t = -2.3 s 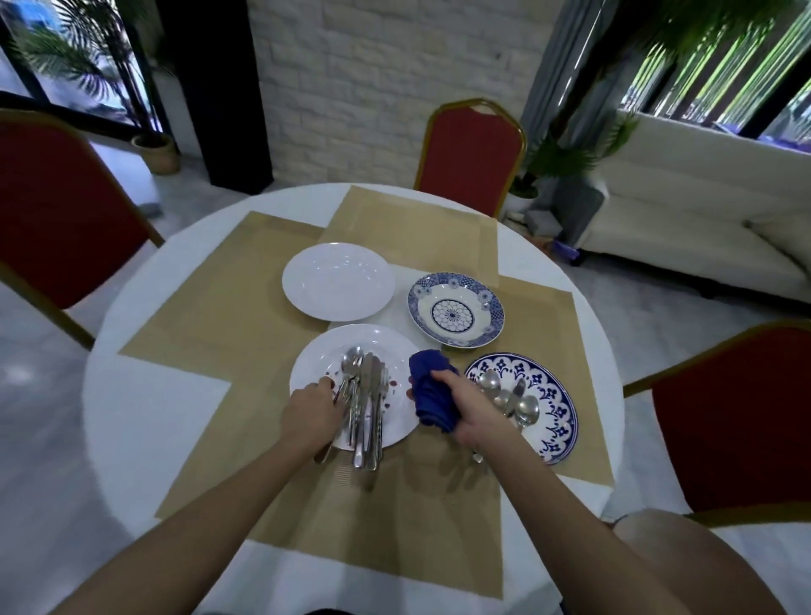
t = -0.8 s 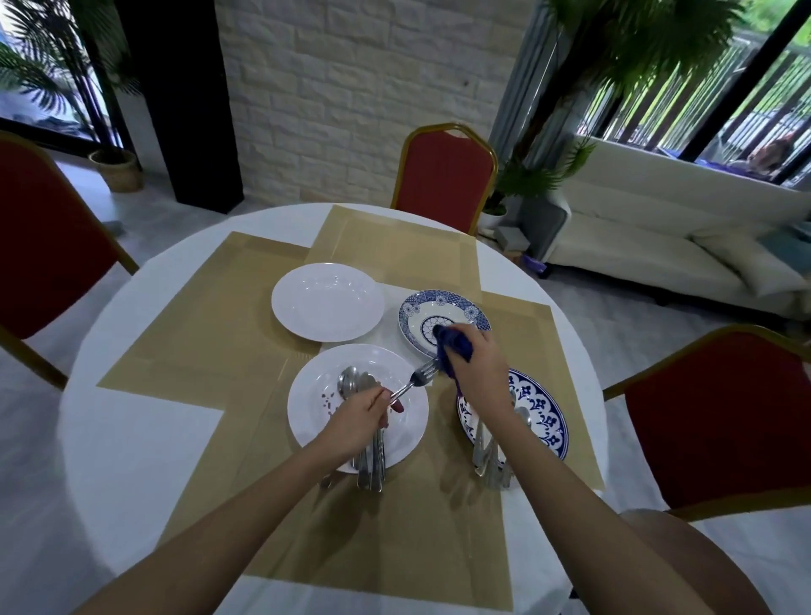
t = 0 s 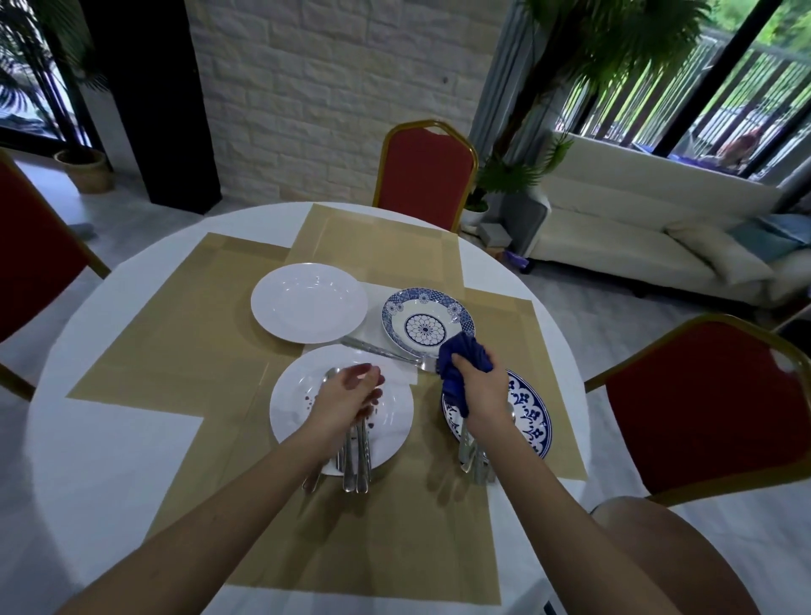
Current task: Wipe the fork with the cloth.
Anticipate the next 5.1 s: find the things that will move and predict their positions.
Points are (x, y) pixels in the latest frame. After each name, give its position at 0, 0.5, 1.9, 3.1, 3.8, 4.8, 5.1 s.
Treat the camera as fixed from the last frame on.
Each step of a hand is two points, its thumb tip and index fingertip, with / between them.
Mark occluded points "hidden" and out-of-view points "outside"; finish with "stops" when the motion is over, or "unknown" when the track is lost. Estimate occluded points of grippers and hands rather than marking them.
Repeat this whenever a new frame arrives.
blue cloth: (459, 365) (434, 389) (458, 392) (554, 463) (445, 410) (398, 383) (408, 349)
silver fork: (390, 354) (366, 356) (427, 405) (474, 427) hidden hidden hidden
silver fork: hidden hidden hidden hidden hidden (354, 387) (373, 385)
left hand: (375, 368)/(377, 369) (366, 365)/(379, 368) (418, 409)/(426, 427) (481, 409)/(472, 415) (342, 394)/(344, 392) (355, 378)/(357, 388) (366, 378)/(378, 390)
right hand: (452, 356)/(466, 346) (431, 373)/(438, 363) (445, 389)/(448, 369) (576, 445)/(545, 439) (456, 385)/(430, 392) (394, 371)/(391, 354) (401, 351)/(398, 336)

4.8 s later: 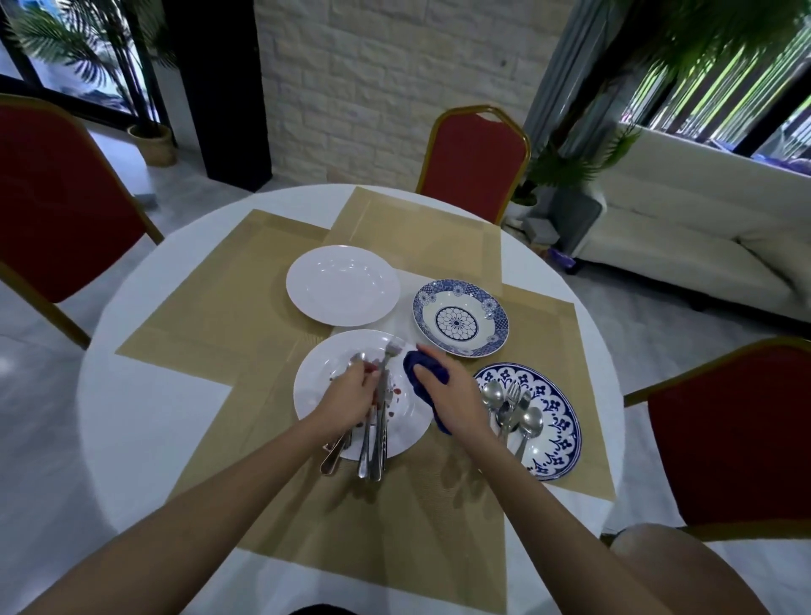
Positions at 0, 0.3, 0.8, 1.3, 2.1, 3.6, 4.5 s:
blue cloth: (422, 375) (436, 342) (475, 342) (490, 368) (498, 395) (588, 399) (585, 487)
silver fork: (378, 374) (396, 374) (414, 375) (428, 389) (434, 341) (535, 413) (514, 424)
left hand: (379, 366)/(380, 376) (389, 366)/(400, 380) (395, 371)/(414, 382) (422, 394)/(429, 388) (437, 356)/(441, 370) (512, 421)/(525, 435) (528, 414)/(523, 421)
right hand: (419, 363)/(417, 345) (428, 343)/(426, 327) (471, 335)/(474, 322) (469, 361)/(485, 340) (502, 363)/(501, 354) (566, 386)/(584, 367) (583, 462)/(595, 456)

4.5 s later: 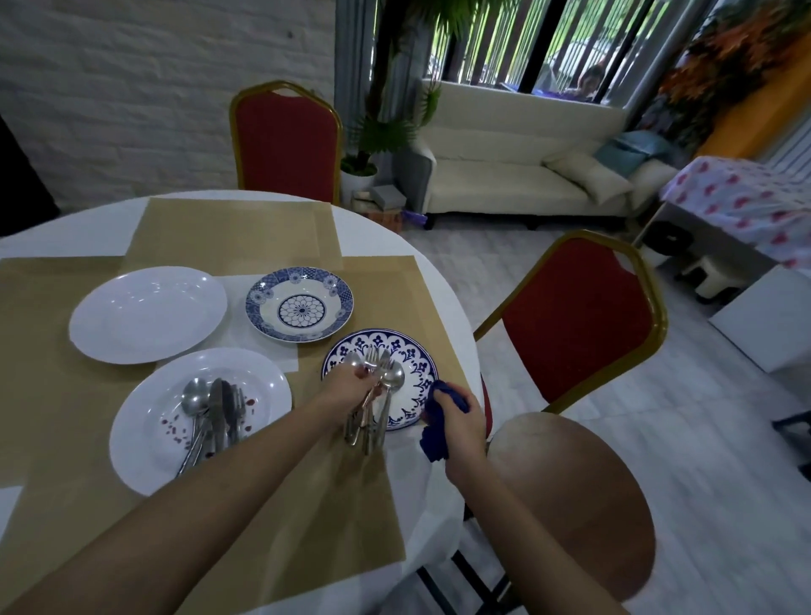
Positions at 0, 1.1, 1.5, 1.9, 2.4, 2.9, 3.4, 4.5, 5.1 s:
blue cloth: (438, 416) (296, 404) (278, 409) (269, 413) (248, 403) (216, 354) (223, 338) (282, 349) (286, 390)
silver spoon: (195, 424) (195, 424) (178, 430) (174, 440) (150, 410) (184, 392) (180, 398) (218, 391) (198, 382)
left hand: (376, 372)/(376, 380) (199, 431)/(183, 443) (199, 445)/(179, 469) (193, 452)/(161, 475) (137, 420)/(142, 437) (166, 400)/(196, 412) (165, 408)/(192, 423) (208, 405)/(222, 393) (213, 377)/(227, 386)
right hand: (431, 395)/(440, 385) (283, 383)/(281, 387) (261, 392)/(265, 399) (252, 396)/(257, 403) (234, 383)/(236, 375) (213, 364)/(203, 335) (223, 345)/(211, 318) (259, 342)/(264, 331) (266, 376)/(279, 354)

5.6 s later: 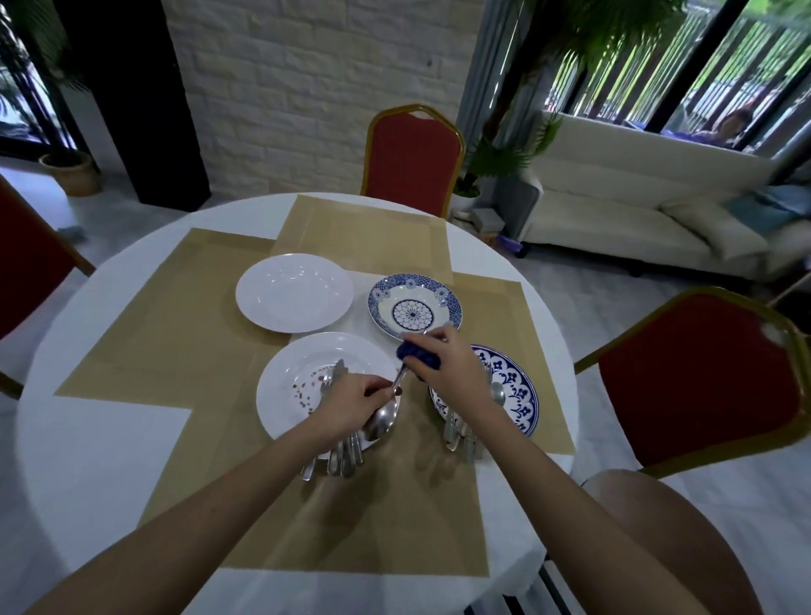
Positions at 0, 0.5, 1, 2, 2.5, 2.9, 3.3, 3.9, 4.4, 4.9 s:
blue cloth: (417, 355) (440, 333) (426, 367) (540, 443) (548, 458) (522, 428) (434, 405) (380, 403) (366, 342) (396, 334)
silver spoon: (394, 388) (404, 389) (402, 395) (496, 397) (499, 413) stops
silver fork: hidden (319, 413) (319, 413) (319, 413) (319, 413) (319, 413) (312, 406) (302, 396) (335, 374) (349, 376)
left hand: (392, 387)/(402, 392) (393, 401)/(409, 410) (402, 390)/(410, 407) (494, 396)/(504, 404) (499, 401)/(488, 409) (459, 397)/(467, 399) (332, 400)/(325, 388) (294, 398)/(292, 413) (320, 373)/(335, 390) (340, 375)/(356, 388)
right hand: (407, 355)/(405, 331) (423, 338)/(434, 309) (410, 375)/(418, 342) (528, 425)/(555, 417) (549, 432)/(554, 432) (518, 402)/(526, 399) (424, 374)/(424, 385) (374, 375)/(373, 373) (358, 337)/(358, 317) (379, 341)/(391, 309)

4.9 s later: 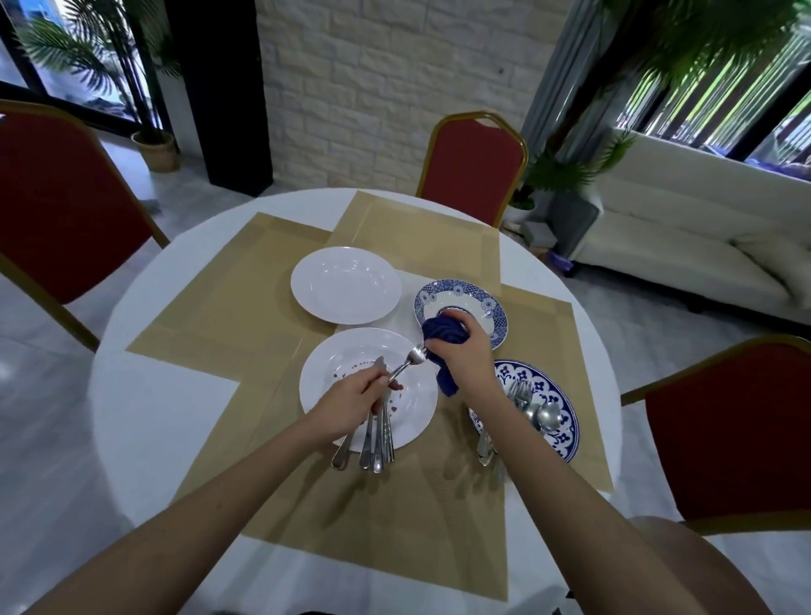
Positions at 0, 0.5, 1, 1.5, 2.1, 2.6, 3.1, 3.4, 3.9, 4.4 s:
blue cloth: (444, 340) (430, 372) (447, 358) (438, 338) (453, 337) (449, 348) (451, 350) (425, 393) (445, 372) (512, 405)
silver fork: (394, 374) (372, 348) (390, 376) (406, 370) (416, 373) (409, 376) (409, 366) (393, 373) (417, 389) (465, 413)
left hand: (385, 372)/(399, 387) (385, 347)/(401, 348) (395, 378)/(409, 386) (399, 371)/(410, 393) (414, 378)/(407, 379) (402, 375)/(412, 392) (399, 361)/(415, 379) (400, 370)/(403, 376) (406, 388)/(420, 405) (452, 410)/(463, 430)
right hand: (426, 344)/(442, 314) (421, 361)/(446, 344) (438, 345)/(450, 328) (423, 339)/(426, 320) (441, 334)/(457, 310) (429, 348)/(441, 322) (435, 355)/(446, 327) (413, 403)/(415, 368) (433, 367)/(441, 347) (520, 381)/(525, 379)

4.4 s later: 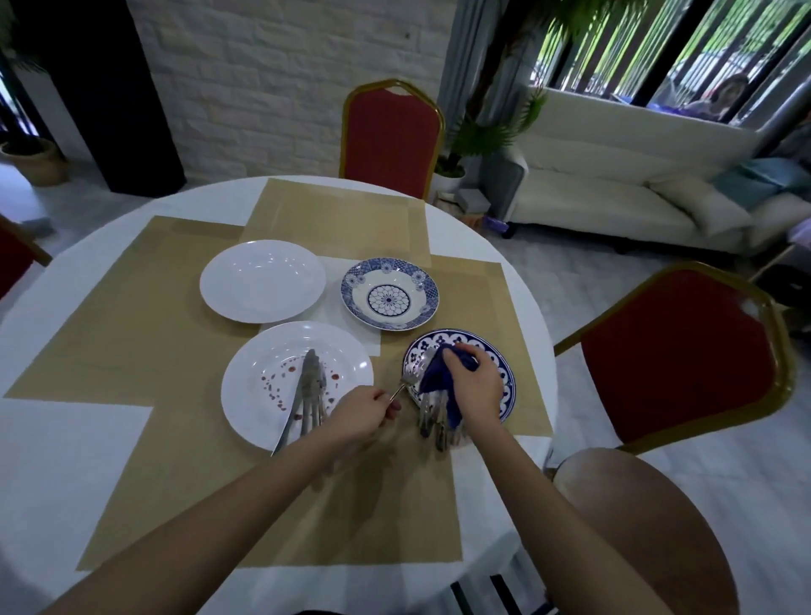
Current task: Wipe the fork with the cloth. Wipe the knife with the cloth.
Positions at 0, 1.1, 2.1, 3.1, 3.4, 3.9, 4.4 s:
blue cloth: (445, 374) (406, 378) (338, 356) (417, 332) (374, 352) (407, 352) (395, 355)
silver table knife: (295, 403) (295, 403) (288, 383) (339, 383) (340, 382) (338, 381) (308, 345)
left hand: (385, 391)/(399, 408) (307, 387)/(301, 385) (286, 380)/(305, 396) (327, 382)/(346, 406) (333, 378)/(345, 385) (331, 384)/(342, 389) (313, 348)/(326, 343)
right hand: (449, 349)/(454, 346) (404, 347)/(394, 362) (326, 344)/(339, 328) (409, 314)/(415, 308) (361, 344)/(365, 327) (387, 347)/(395, 324) (389, 339)/(406, 324)

